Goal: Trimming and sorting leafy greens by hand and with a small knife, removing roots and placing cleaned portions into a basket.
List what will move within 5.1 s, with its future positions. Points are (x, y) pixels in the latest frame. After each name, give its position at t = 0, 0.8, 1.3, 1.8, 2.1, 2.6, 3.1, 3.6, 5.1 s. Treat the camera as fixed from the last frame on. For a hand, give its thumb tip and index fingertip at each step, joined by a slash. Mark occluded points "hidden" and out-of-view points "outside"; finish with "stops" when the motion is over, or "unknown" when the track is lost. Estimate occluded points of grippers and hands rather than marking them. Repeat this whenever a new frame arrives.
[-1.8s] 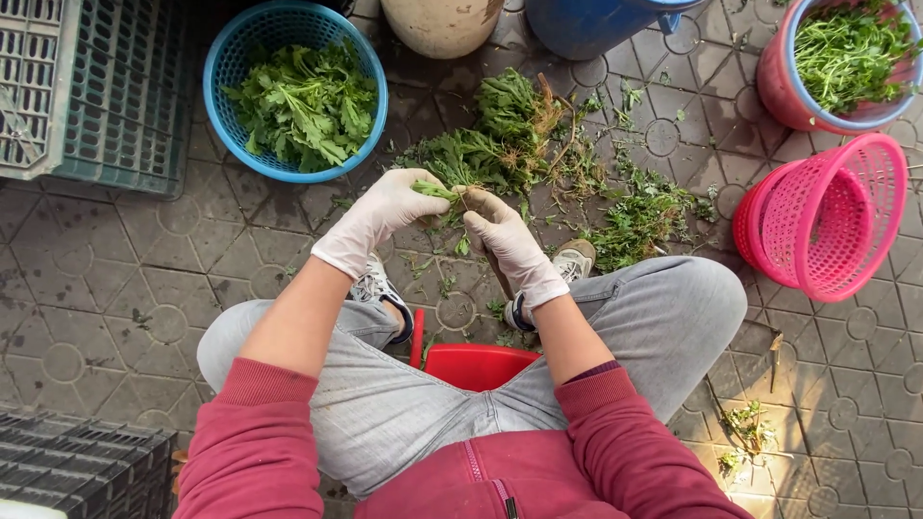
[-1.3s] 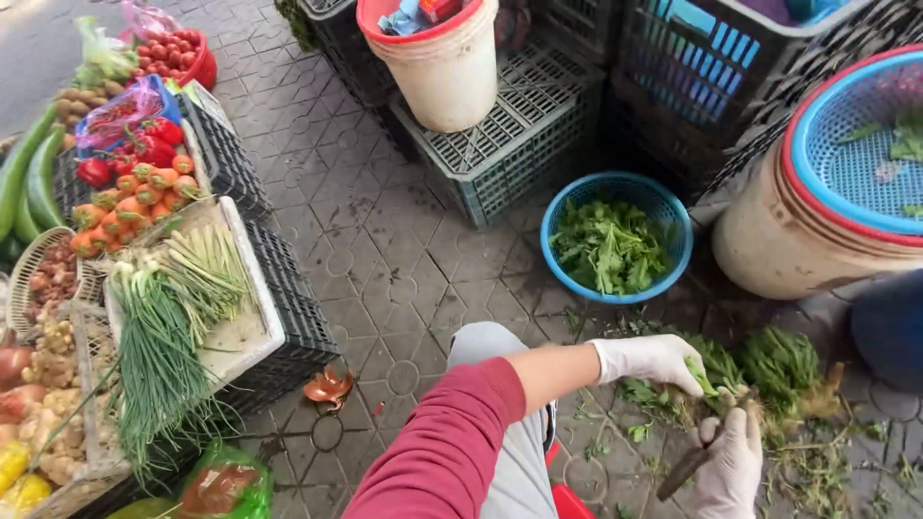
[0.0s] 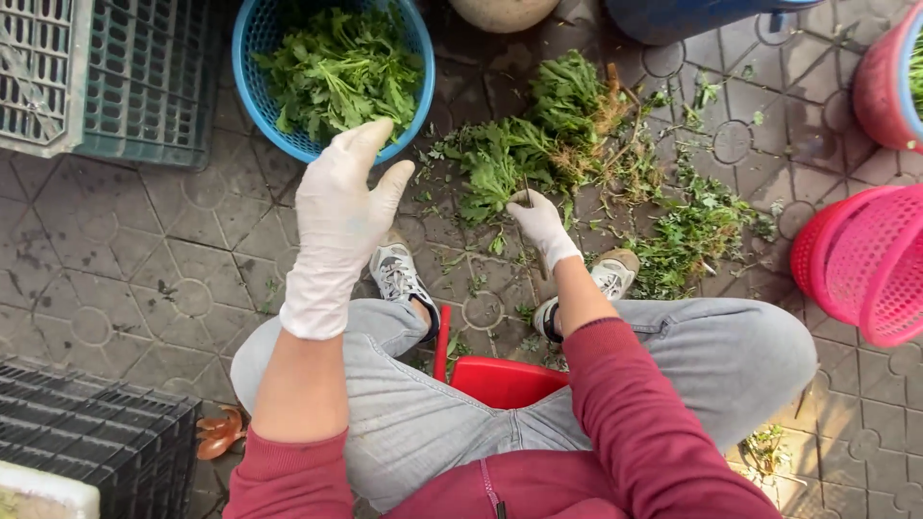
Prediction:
small knife: (537, 235) (530, 267) (526, 261) (532, 255) (535, 251) (540, 246) (535, 264) (531, 258) (543, 273)
leafy green sprig: (490, 190) (527, 365) (500, 329) hidden hidden hidden hidden hidden hidden
leafy green sprig: hidden hidden hidden (489, 198) (490, 200) (489, 217) (503, 218) (512, 234) (499, 217)
left hand: (411, 163)/(395, 124) (510, 217)/(504, 210) (515, 230)/(509, 223) (375, 123)/(297, 61) (430, 162)/(402, 120) (487, 237)/(492, 177) (511, 208)/(504, 212) (524, 218)/(519, 225) (498, 208)/(500, 203)
right hand: (502, 208)/(506, 200) (530, 221)/(522, 195) (539, 200)/(535, 182) (538, 217)/(536, 208) (510, 209)/(515, 208) (504, 219)/(508, 209) (529, 215)/(529, 181) (554, 190)/(546, 174) (565, 210)/(522, 198)

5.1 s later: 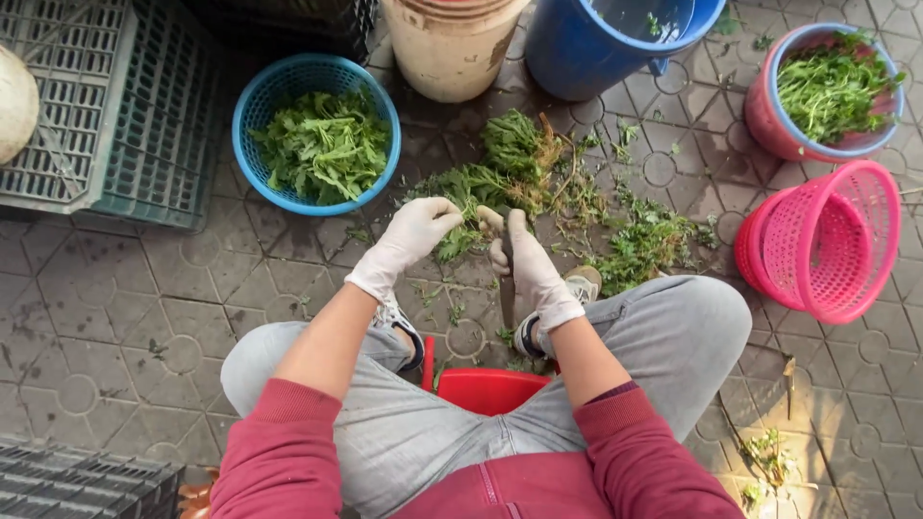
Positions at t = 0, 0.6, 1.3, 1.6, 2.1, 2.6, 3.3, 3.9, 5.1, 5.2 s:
small knife: (506, 271) (521, 264) (484, 257) (467, 253) (510, 256) (495, 262) (489, 281) (513, 265) (499, 272) (498, 266)
leafy green sprig: hidden hidden hidden (453, 210) (462, 223) (470, 235) hidden hidden hidden hidden
leafy green sprig: hidden hidden hidden hidden hidden hidden (457, 236) (460, 218) hidden hidden
left hand: (461, 219)/(463, 218) (425, 200)/(422, 201) (415, 183)/(403, 152) (460, 210)/(448, 188) (465, 219)/(468, 215) (468, 228)/(471, 233) (380, 159)/(343, 111) (466, 223)/(460, 222) (359, 155)/(318, 106) (372, 162)/(339, 126)
right hand: (515, 210)/(481, 211) (551, 199)/(532, 202) (506, 258)/(510, 256) (458, 209)/(464, 206) (516, 206)/(490, 195) (491, 219)/(477, 210) (475, 238)/(476, 234) (532, 195)/(483, 212) (488, 235)/(486, 228) (479, 221)/(480, 212)

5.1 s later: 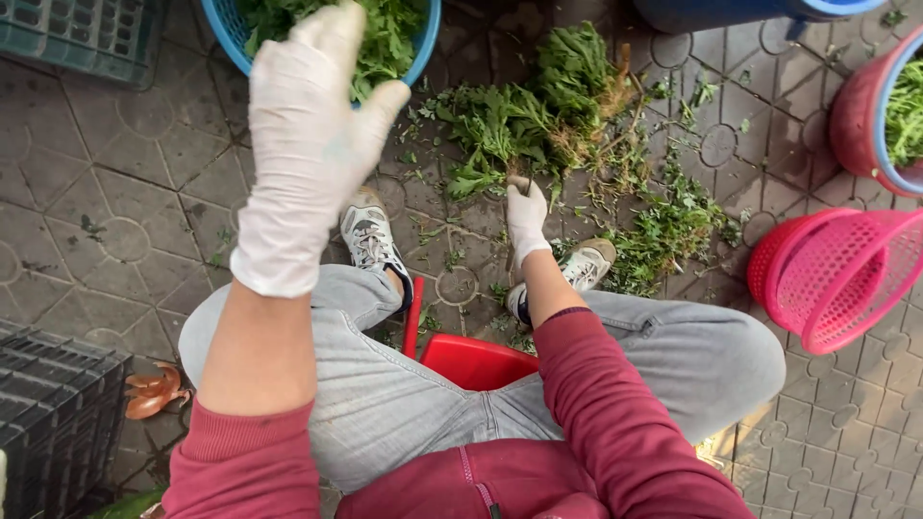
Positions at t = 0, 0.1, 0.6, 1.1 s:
small knife: (512, 231) (514, 225) (525, 191) (533, 250)
left hand: (400, 89)/outside (417, 104)/(381, 37) (458, 139)/(443, 83) (496, 181)/(493, 177)
right hand: (511, 185)/(510, 175) (506, 167)/(509, 155) (499, 148)/(498, 154) (578, 179)/(529, 158)

